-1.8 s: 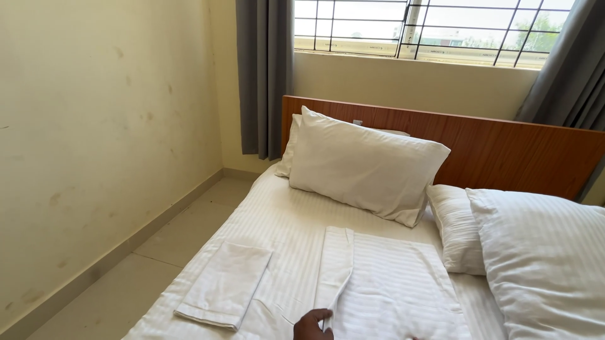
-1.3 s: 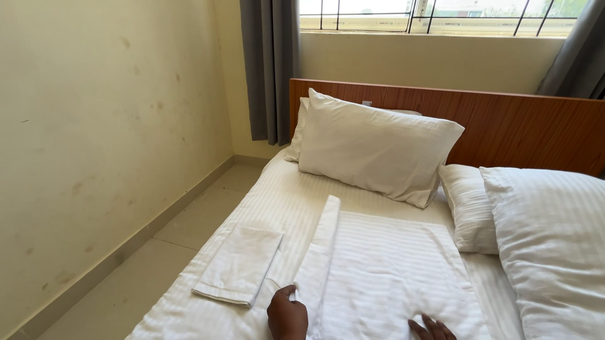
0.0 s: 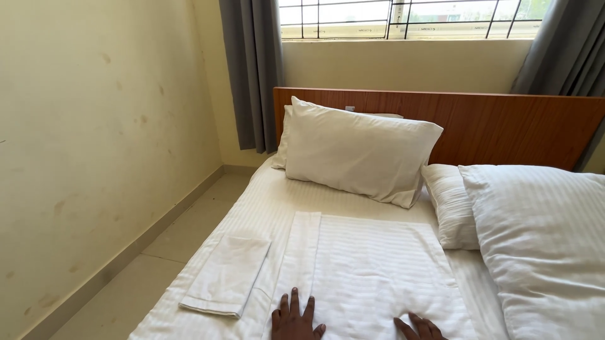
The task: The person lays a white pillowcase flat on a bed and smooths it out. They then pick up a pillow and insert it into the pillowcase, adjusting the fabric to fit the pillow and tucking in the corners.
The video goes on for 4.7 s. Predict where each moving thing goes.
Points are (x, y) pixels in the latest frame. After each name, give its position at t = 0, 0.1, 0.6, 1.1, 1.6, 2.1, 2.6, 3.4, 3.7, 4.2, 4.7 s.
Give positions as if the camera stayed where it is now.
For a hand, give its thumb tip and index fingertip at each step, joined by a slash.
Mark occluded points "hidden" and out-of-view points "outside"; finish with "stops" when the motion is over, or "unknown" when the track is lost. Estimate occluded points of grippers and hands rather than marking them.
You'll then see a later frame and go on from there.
white striped pillowcase: (371, 281) (370, 281) (369, 281) (361, 280) (351, 275) (359, 276) (344, 272) (344, 274) (346, 273) (338, 274) (330, 273)
left hand: (325, 324)/(310, 298) (322, 323)/(308, 296) (292, 306)/(290, 279) (265, 294)/(260, 272) (245, 291)/(235, 273) (272, 276)/(266, 258) (300, 323)/(292, 301) (289, 308)/(266, 286) (269, 286)/(258, 274) (221, 282)/(212, 262) (225, 289)/(222, 267)
right hand: (399, 332)/(397, 316) (399, 330)/(398, 315) (402, 328)/(401, 314) (404, 333)/(402, 316) outside/(400, 311) outside/(398, 311) stops

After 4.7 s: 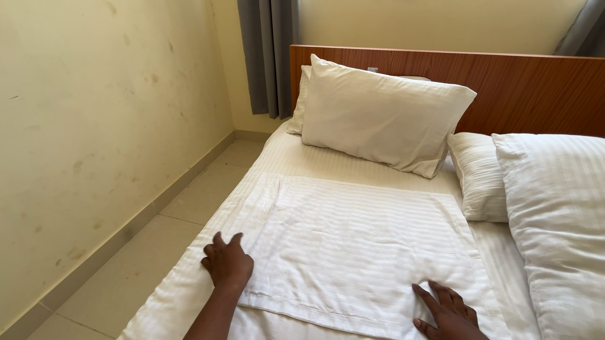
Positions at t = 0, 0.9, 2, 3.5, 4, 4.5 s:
white striped pillowcase: (350, 247) (351, 251) (347, 264) (455, 251) (456, 141) (444, 158)
left hand: (241, 259)/(238, 237) (215, 263)/(218, 240) (286, 222)/(300, 203) (284, 219)/(286, 214) outside outside
right hand: (414, 322)/(416, 287) (416, 318)/(419, 288) (315, 217)/(304, 204) outside/(579, 209) unknown

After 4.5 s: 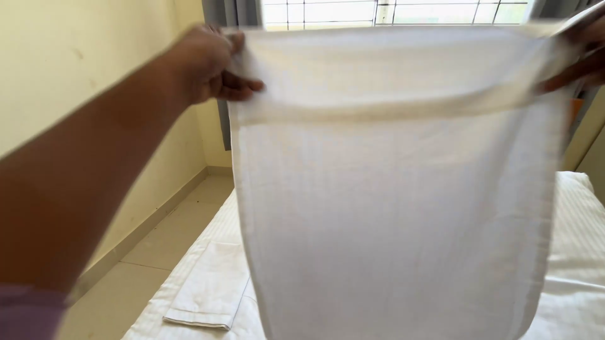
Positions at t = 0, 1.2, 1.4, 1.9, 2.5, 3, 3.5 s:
white striped pillowcase: (397, 198) (347, 242) (341, 266) (345, 272) (346, 269) (343, 271) (341, 271)
left hand: (241, 24)/(244, 36) (259, 293)/(264, 280) (267, 328)/(267, 317) outside outside outside outside/(283, 333)

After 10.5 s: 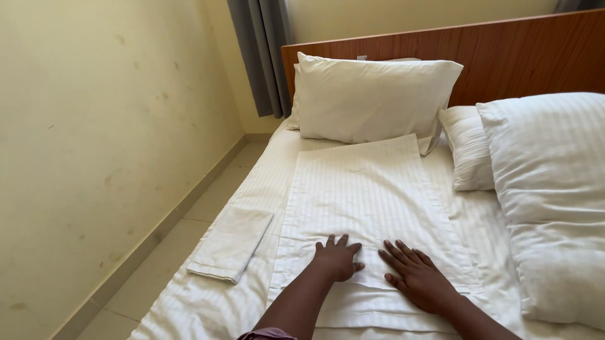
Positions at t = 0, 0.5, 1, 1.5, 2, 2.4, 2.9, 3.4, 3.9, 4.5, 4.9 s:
white striped pillowcase: (367, 219) (367, 219) (367, 219) (367, 219) (367, 219) (367, 219) (367, 219) (367, 219) (372, 212) (366, 204) (361, 193)
left hand: (364, 266)/(359, 243) (357, 294)/(368, 264) (354, 292)/(369, 268) (366, 293)/(371, 270) (364, 296)/(372, 267) (375, 286)/(371, 266) (368, 299)/(369, 273) (364, 308)/(371, 264) (295, 275)/(286, 251) (296, 245)/(298, 227) (306, 251)/(293, 224)
right hand: (386, 277)/(381, 249) (390, 275)/(386, 246) (390, 272)/(390, 245) (393, 273)/(393, 246) (392, 282)/(393, 255) (403, 267)/(406, 245) (409, 260)/(417, 237) (524, 240)/(550, 209) (466, 265)/(477, 244) (470, 220)/(473, 220) (446, 242)/(457, 214)

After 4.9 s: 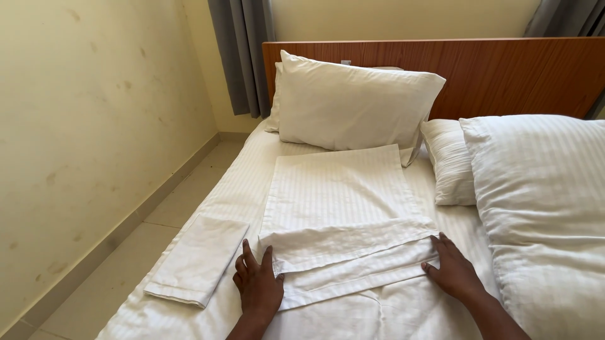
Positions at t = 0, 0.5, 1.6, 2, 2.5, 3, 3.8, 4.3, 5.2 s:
white striped pillowcase: (344, 219) (335, 234) (335, 234) (335, 234) (335, 234) (335, 234) (335, 234) (335, 234) (345, 226)
white striped pillow: (546, 213) (562, 215) (559, 257) (559, 257) (550, 254) (539, 262) (514, 283) (541, 288) (598, 304)
left hand: (282, 278)/(269, 247) (308, 304)/(324, 288) (303, 307)/(328, 285) (325, 307)/(329, 286) (334, 307)/(332, 298) (322, 307)/(320, 294) (312, 301)/(309, 302) (313, 310)/(319, 293) (331, 261)/(340, 247)
right hand: (425, 264)/(435, 235) (499, 270)/(562, 240) (558, 310)/(571, 282) (435, 271)/(433, 276) (497, 255)/(487, 264) unknown

